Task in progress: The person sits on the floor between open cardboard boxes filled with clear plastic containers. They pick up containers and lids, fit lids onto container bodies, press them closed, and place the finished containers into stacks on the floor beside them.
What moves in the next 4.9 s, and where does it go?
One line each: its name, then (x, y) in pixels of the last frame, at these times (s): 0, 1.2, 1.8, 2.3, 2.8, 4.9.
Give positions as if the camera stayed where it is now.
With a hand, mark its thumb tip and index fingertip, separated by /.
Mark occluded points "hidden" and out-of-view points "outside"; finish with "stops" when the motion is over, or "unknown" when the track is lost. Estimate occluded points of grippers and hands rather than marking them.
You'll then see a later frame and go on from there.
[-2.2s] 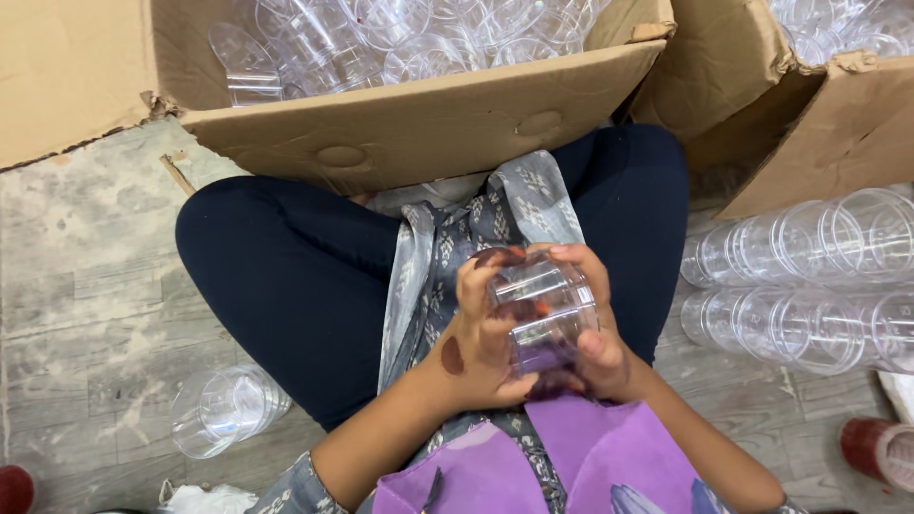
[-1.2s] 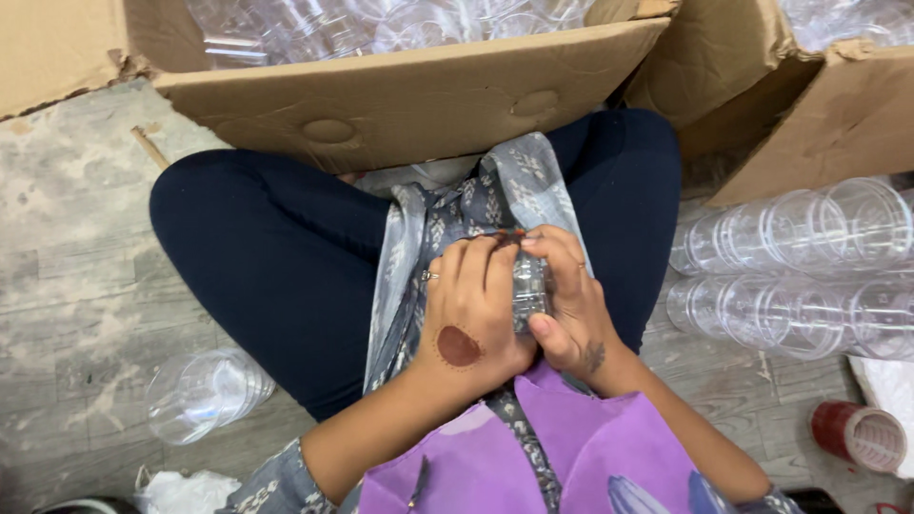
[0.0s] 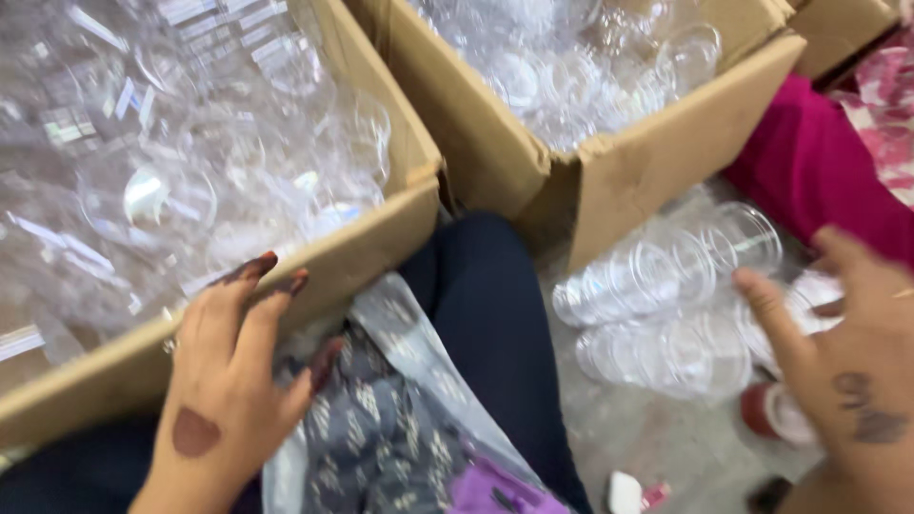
bunch of clear plastic lids: hidden outside outside (396, 434) (383, 446) hidden
left hand: (327, 347)/(288, 281) (218, 289)/(222, 256) (325, 289)/(243, 215) (269, 426)/(257, 413) (131, 439)/(97, 427) unknown
right hand: (735, 275)/(814, 235) (489, 8)/outside outside (444, 454)/(402, 435) (363, 333)/(360, 293) outside

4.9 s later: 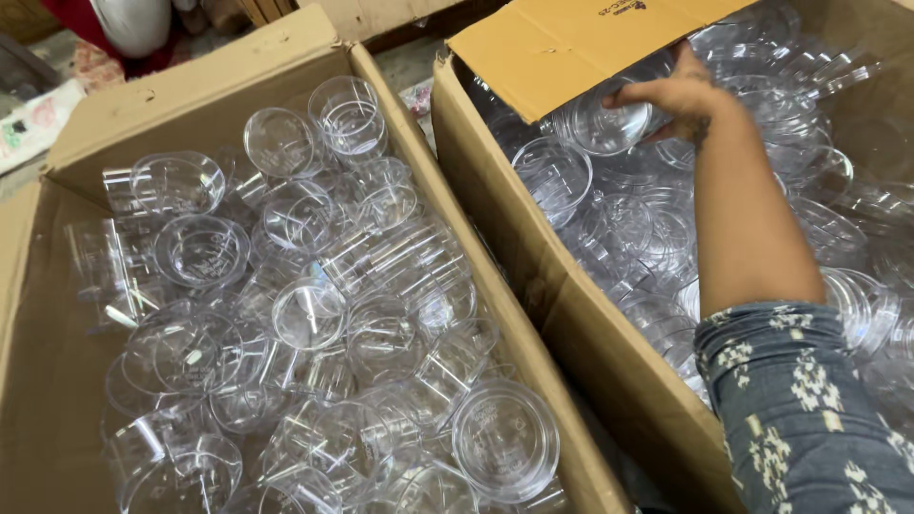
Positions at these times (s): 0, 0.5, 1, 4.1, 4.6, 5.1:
bunch of clear plastic lids: (617, 109) (644, 126) (905, 245) hidden hidden hidden
bunch of clear plastic lids: hidden hidden hidden (618, 227) outside outside
right hand: (606, 103)/(664, 22) (632, 123)/(688, 51) outside (586, 266)/(627, 164) outside outside

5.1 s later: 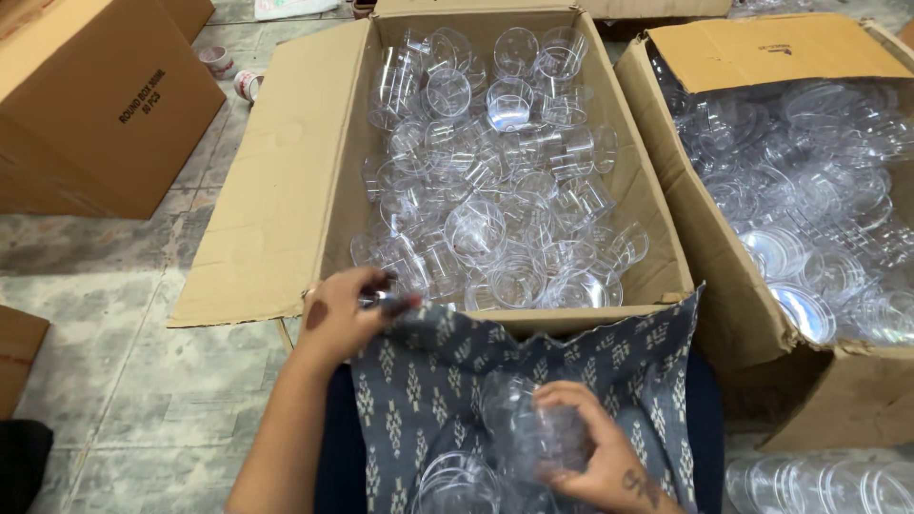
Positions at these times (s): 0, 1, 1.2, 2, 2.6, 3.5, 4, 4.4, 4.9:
clear plastic container: hidden (338, 290) (344, 356) outside outside outside outside outside outside
clear round plastic lid: hidden (537, 450) (591, 445) outside outside outside outside outside outside
left hand: (419, 307)/(390, 281) (284, 310)/(355, 257) (277, 359)/(354, 286) outside/(626, 501) outside outside/(627, 480) outside/(519, 417) outside/(535, 410) (530, 374)/(502, 322)
right hand: (541, 478)/(542, 406) (549, 482)/(584, 453) (587, 475)/(633, 411) outside/(668, 509) outside outside outside outside outside

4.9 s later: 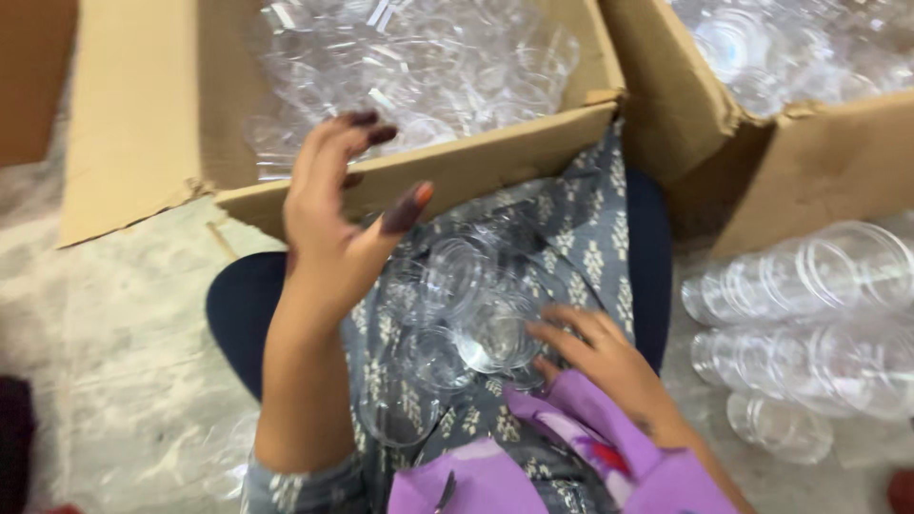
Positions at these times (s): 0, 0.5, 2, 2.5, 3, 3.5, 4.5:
clear plastic container: hidden hidden (522, 367) (549, 372) (384, 315) (598, 418) (605, 438)
clear round plastic lid: (500, 331) (496, 328) (571, 363) (599, 367) outside (647, 432) (656, 444)
clear plastic container: hidden hidden (462, 363) (494, 405) (519, 353) hidden hidden
left hand: (420, 200)/(377, 147) (385, 148)/(307, 67) (488, 425)/(458, 310) (517, 444)/(516, 359) (477, 380)/(419, 265) (588, 492)/(584, 333) (595, 477)/(580, 359)
right hand: (553, 382)/(536, 345) (515, 381)/(513, 327) (593, 434)/(577, 288) (583, 447)/(560, 300) outside (607, 497)/(619, 402) outside/(647, 366)

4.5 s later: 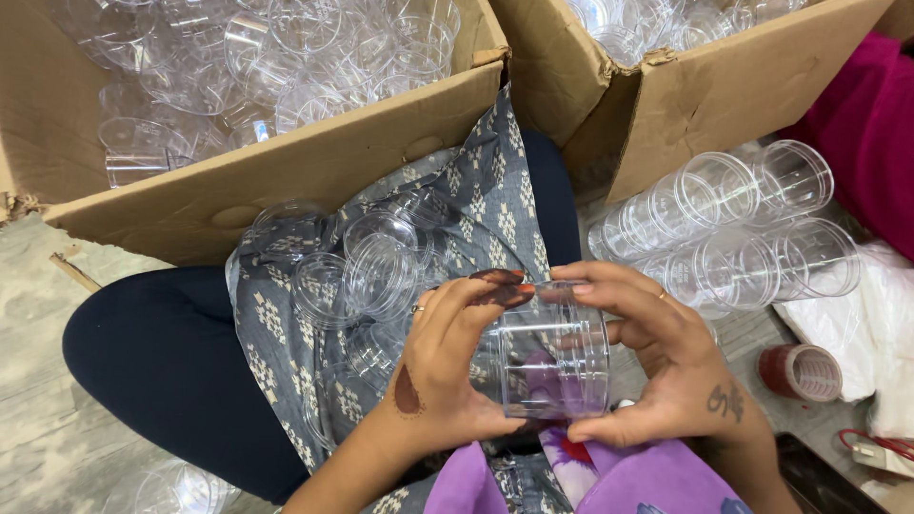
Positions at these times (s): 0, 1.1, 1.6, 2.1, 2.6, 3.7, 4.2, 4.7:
clear plastic container: (550, 357) (513, 347) (885, 361) (720, 338) (709, 335) stops
clear round plastic lid: (594, 351) (539, 343) outside (748, 339) (712, 342) (712, 342) (712, 342) hidden
clear plastic container: hidden hidden (442, 339) (436, 330) (243, 322) (443, 320) (461, 339) (520, 334)
clear round plastic lid: hidden hidden hidden hidden hidden (471, 315) (490, 334) (553, 327)
left hand: (545, 410)/(513, 301) (534, 399)/(507, 286) (463, 402)/(442, 286) (444, 393)/(387, 260) (154, 364)/(226, 256) (478, 367)/(425, 273) (505, 383)/(441, 290) (508, 407)/(466, 289)
right hand: (577, 436)/(573, 294) (550, 417)/(531, 290) (832, 409)/outside (682, 353)/(748, 322) unknown

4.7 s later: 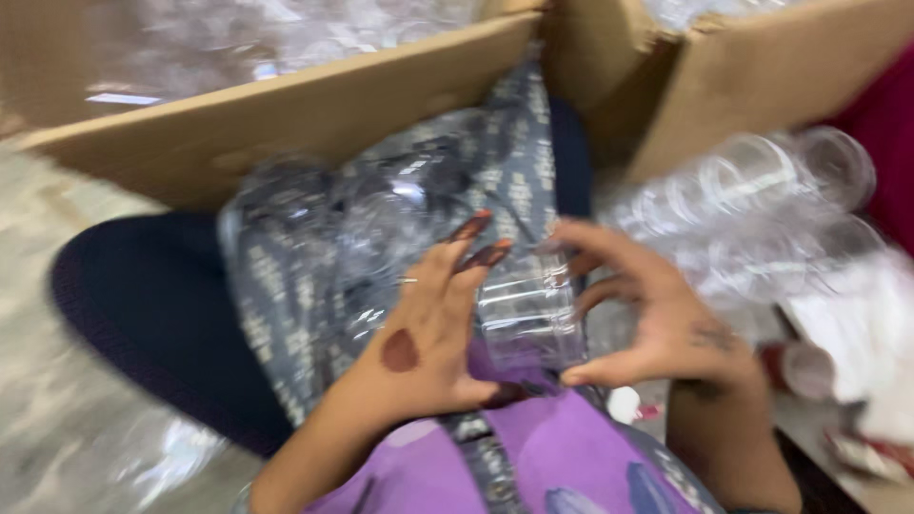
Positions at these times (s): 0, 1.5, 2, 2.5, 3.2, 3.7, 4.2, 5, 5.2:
clear plastic container: (526, 311) hidden hidden hidden (774, 330) stops
clear round plastic lid: (567, 307) hidden hidden hidden hidden (787, 335) stops
clear plastic container: hidden hidden hidden (420, 280) (434, 287) (461, 286) (503, 268) (549, 271) (714, 286)
clear round plastic lid: hidden (474, 264) (556, 240) (506, 255) (477, 281) (505, 282) (536, 262) (584, 261) (753, 298)
left hand: (506, 385)/(474, 259) (416, 114)/(359, 86) outside (409, 328)/(377, 189) (456, 305)/(420, 211) (483, 308)/(450, 215) (473, 245)/(463, 215) (555, 338)/(543, 225) (522, 322)/(536, 224)
right hand: (592, 380)/(586, 238) (488, 271)/(461, 226) (531, 255)/(574, 232) (514, 298)/(514, 195) (479, 327)/(457, 222) (497, 337)/(488, 229) (554, 299)/(525, 206) (596, 296)/(554, 203) (712, 341)/(779, 229)

